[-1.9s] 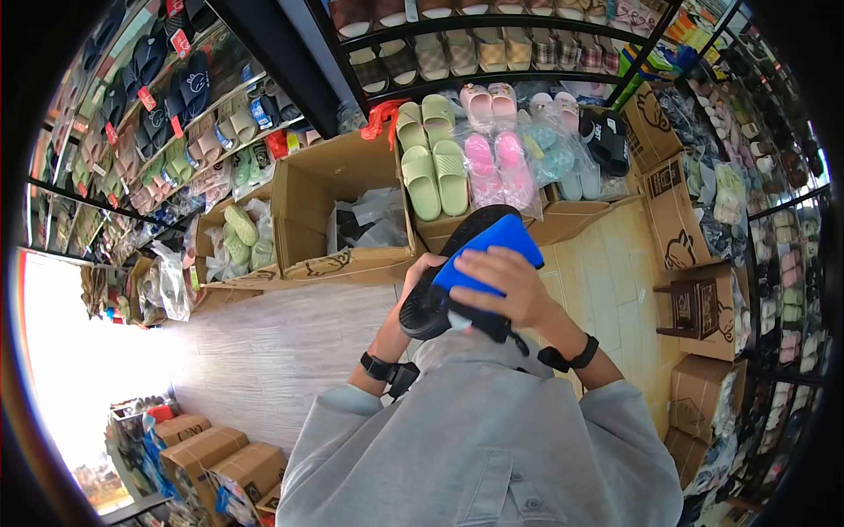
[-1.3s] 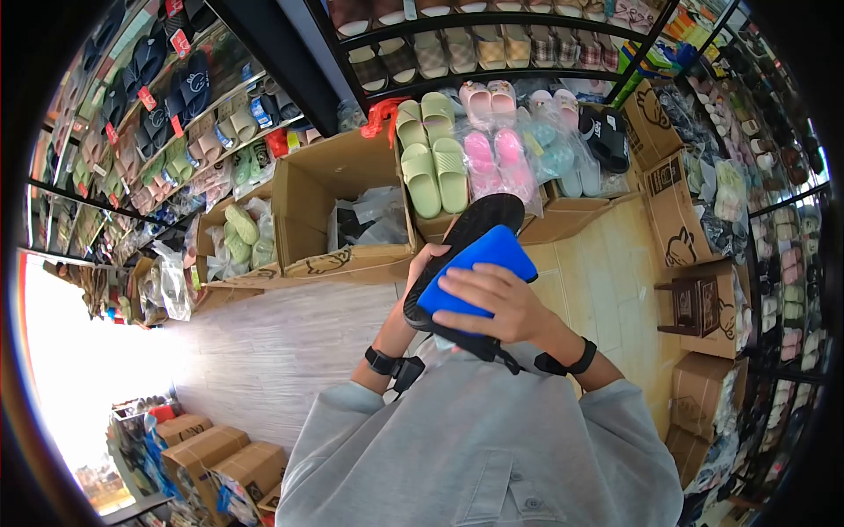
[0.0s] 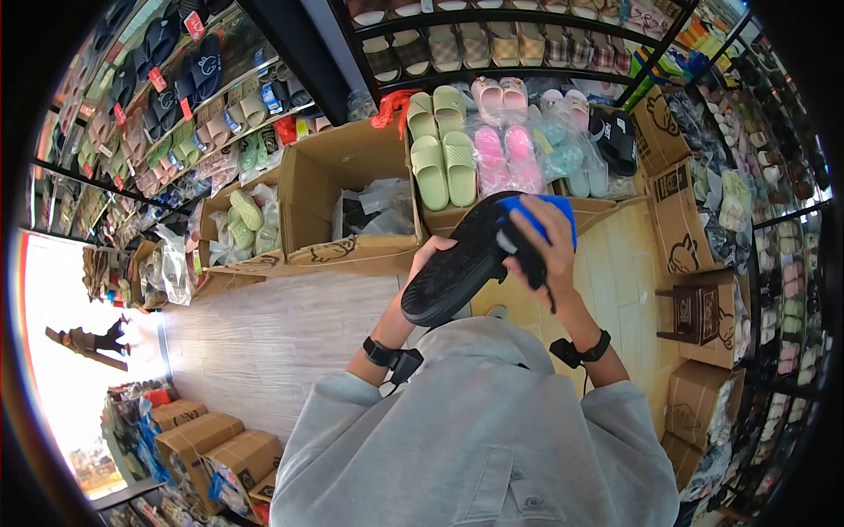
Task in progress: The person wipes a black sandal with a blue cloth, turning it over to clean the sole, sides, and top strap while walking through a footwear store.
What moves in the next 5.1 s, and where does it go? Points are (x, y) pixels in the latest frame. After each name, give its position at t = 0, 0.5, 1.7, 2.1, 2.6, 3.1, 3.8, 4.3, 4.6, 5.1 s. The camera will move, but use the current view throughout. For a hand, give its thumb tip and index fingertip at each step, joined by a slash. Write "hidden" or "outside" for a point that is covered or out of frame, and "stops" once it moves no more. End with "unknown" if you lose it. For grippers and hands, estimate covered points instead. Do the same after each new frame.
black slide sandal: (464, 258) (462, 258) (461, 248) (463, 260) (470, 256) (473, 246) (506, 246) (530, 267) (554, 270) (526, 265)
blue cloth with black trim: (537, 231) (536, 236) (503, 258) (530, 240) (534, 226) (496, 280) (527, 285) (592, 273) (610, 267) (581, 290)
left hand: (452, 242)/(477, 249) (446, 238)/(479, 243) (442, 238)/(475, 237) (457, 239)/(487, 240) (474, 251)/(484, 243) (459, 241)/(488, 244) (493, 248)/(513, 256) (514, 257)/(537, 259) (546, 255)/(573, 255) (510, 260)/(532, 260)
right hand: (500, 257)/(512, 212) (501, 267)/(503, 222) (487, 308)/(473, 277) (490, 273)/(492, 230) (516, 234)/(530, 197) (486, 315)/(458, 311) (500, 342)/(491, 310) (563, 311)/(566, 275) (582, 307)/(590, 271) (561, 339)/(560, 309)

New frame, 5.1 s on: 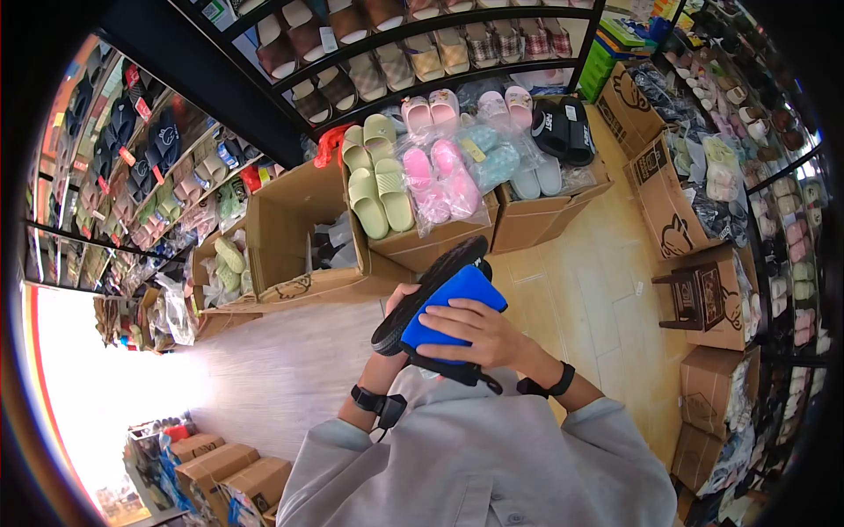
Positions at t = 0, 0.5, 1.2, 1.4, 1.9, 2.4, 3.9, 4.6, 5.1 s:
black slide sandal: (427, 290) (433, 288) (458, 242) (440, 238) (422, 216) (435, 212) (473, 199) (472, 208) (469, 211)
blue cloth with black trim: (455, 316) (464, 302) (468, 253) (494, 213) (456, 194) (470, 183) (509, 198) (541, 181) (530, 191)
left hand: (408, 287)/(433, 284) (429, 311)/(425, 290) (432, 241)/(452, 242) (437, 219)/(463, 220) (413, 208)/(439, 208) (427, 211)/(449, 203) (463, 200)/(466, 190) (466, 199)/(492, 199) (454, 207)/(476, 203)
right hand: (440, 368)/(421, 340) (437, 355)/(424, 320) (447, 288)/(424, 266) (461, 239)/(462, 195) (434, 229)/(414, 190) (450, 219)/(428, 185) (493, 227)/(465, 213) (513, 196)/(530, 157) (507, 217)/(504, 185)

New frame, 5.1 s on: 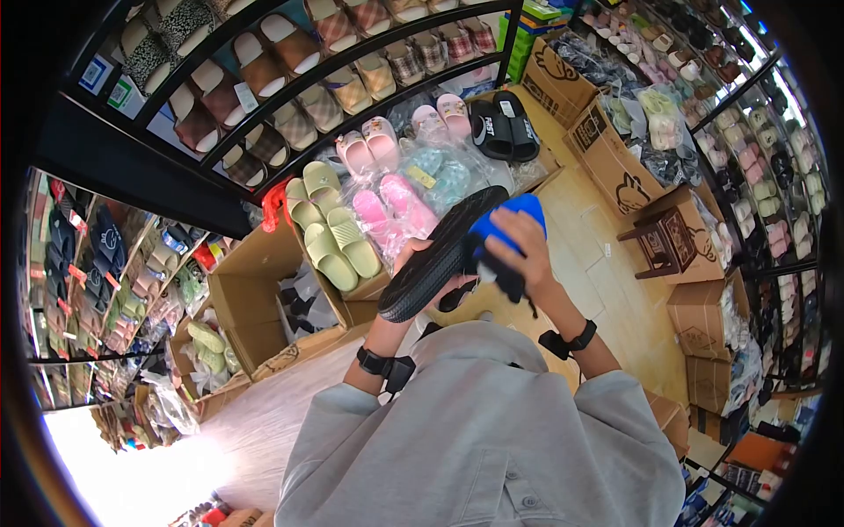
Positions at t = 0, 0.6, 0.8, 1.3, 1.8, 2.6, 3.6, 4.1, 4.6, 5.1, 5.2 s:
black slide sandal: (442, 254) (440, 254) (440, 251) (438, 251) (440, 271) (411, 307) (458, 281) (481, 274) (502, 267) stops
blue cloth with black trim: (508, 237) (513, 233) (489, 267) (487, 256) (511, 237) (452, 278) (515, 301) (531, 296) (546, 291) stops
left hand: (427, 256)/(445, 243) (426, 236)/(457, 230) (413, 250)/(444, 240) (422, 273)/(445, 253) (440, 255)/(461, 247) (392, 286)/(417, 280) (399, 250)/(423, 241) unknown
right hand: (489, 267)/(482, 241) (492, 255)/(493, 218) (479, 297)/(451, 291) (471, 287)/(450, 267) (491, 257)/(484, 218) (446, 306)/(418, 277) (519, 266)/(501, 262) unknown

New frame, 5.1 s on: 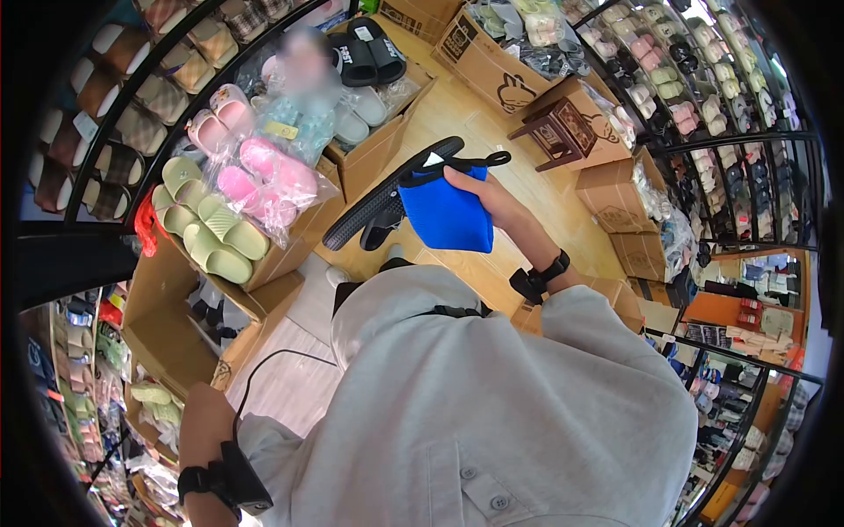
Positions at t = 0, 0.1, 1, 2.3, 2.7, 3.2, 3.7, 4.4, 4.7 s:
black slide sandal: (389, 196) (388, 195) (398, 202) (307, 225) (332, 228) (402, 205) (479, 187) (514, 177) (518, 189)
blue cloth with black trim: (447, 208) (446, 208) (455, 211) (308, 250) (364, 176) (467, 151) (542, 157) (558, 177) (571, 192)
right hand: (445, 169)/(430, 173) (442, 169)/(428, 172) (452, 175)/(439, 176) (320, 282)/(282, 283) (339, 210)/(324, 167) (432, 178)/(438, 129) (512, 172)/(526, 135) (525, 189)/(539, 149) (538, 208)/(558, 164)

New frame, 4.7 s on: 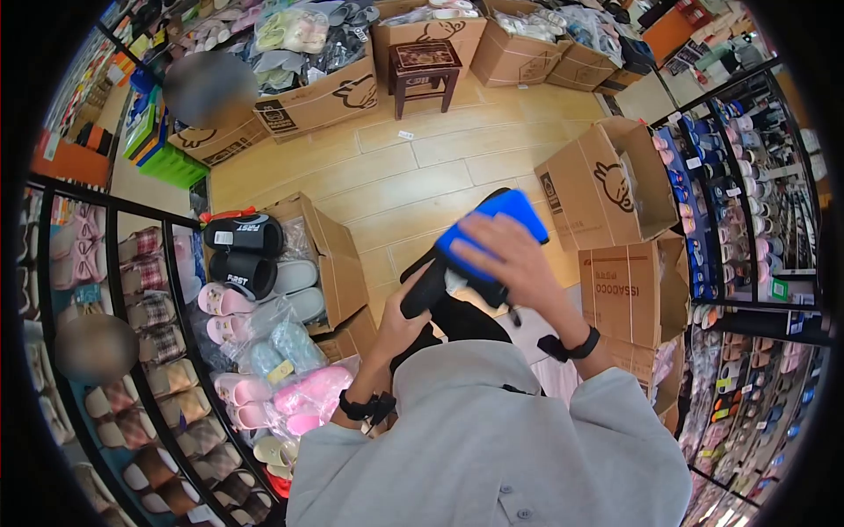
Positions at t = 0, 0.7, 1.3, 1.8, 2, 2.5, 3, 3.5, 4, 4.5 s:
black slide sandal: (452, 257) (503, 209) (565, 208) (596, 191) (614, 188) (617, 175) (621, 205) (655, 249) (676, 322) (677, 364)
blue cloth with black trim: (492, 237) (568, 163) (628, 183) (641, 188) (667, 192) (656, 173) (649, 197) (695, 278) (701, 359) (690, 397)
left hand: (424, 315)/(428, 268) (467, 266)/(475, 215) (529, 239)/(543, 200) (562, 205)/(579, 181) (572, 186)/(596, 171) (582, 164)/(604, 161) (585, 185)/(604, 187) (637, 231)/(655, 236) (665, 296)/(678, 305) (674, 335)/(681, 348)
right hand: (483, 276)/(455, 243) (535, 181)/(550, 139) (607, 181)/(624, 158) (612, 203)/(626, 171) (661, 186)/(672, 181) (632, 172)/(646, 150) (628, 191)/(641, 171) (682, 263)/(701, 264) (697, 343)/(711, 352) (689, 379)/(697, 394)

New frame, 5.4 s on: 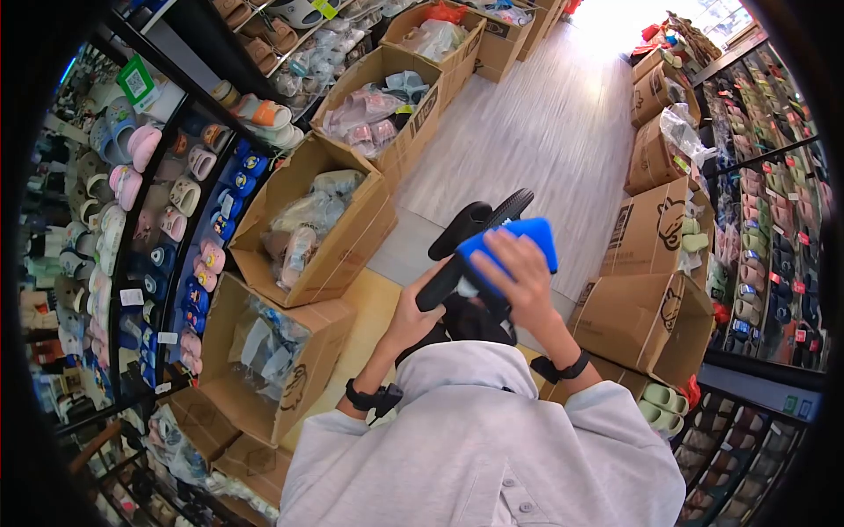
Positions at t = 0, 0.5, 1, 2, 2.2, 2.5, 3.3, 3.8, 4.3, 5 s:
black slide sandal: (471, 253) (430, 185) (457, 139) (530, 94) (518, 75) (501, 45) (506, 31) (549, 36) (600, 47) (648, 78)
blue cloth with black trim: (506, 257) (465, 183) (495, 123) (562, 84) (556, 62) (532, 31) (536, 10) (575, 21) (620, 46) (676, 85)
left hand: (439, 306)/(450, 258) (410, 246)/(411, 197) (437, 192)/(437, 151) (500, 119)/(513, 92) (493, 93)/(506, 68) (476, 64)/(488, 40) (487, 45)/(493, 28) (533, 48)/(533, 35) (578, 48)/(586, 38) (626, 62)/(641, 69)
right hand: (478, 289)/(476, 254) (451, 214)/(436, 183) (487, 147)/(469, 117) (536, 93)/(542, 69) (542, 76)/(538, 54) (510, 40)/(515, 21) (526, 19)/(523, 1) (571, 28)/(561, 13) (611, 49)/(608, 32) (661, 76)/(674, 75)

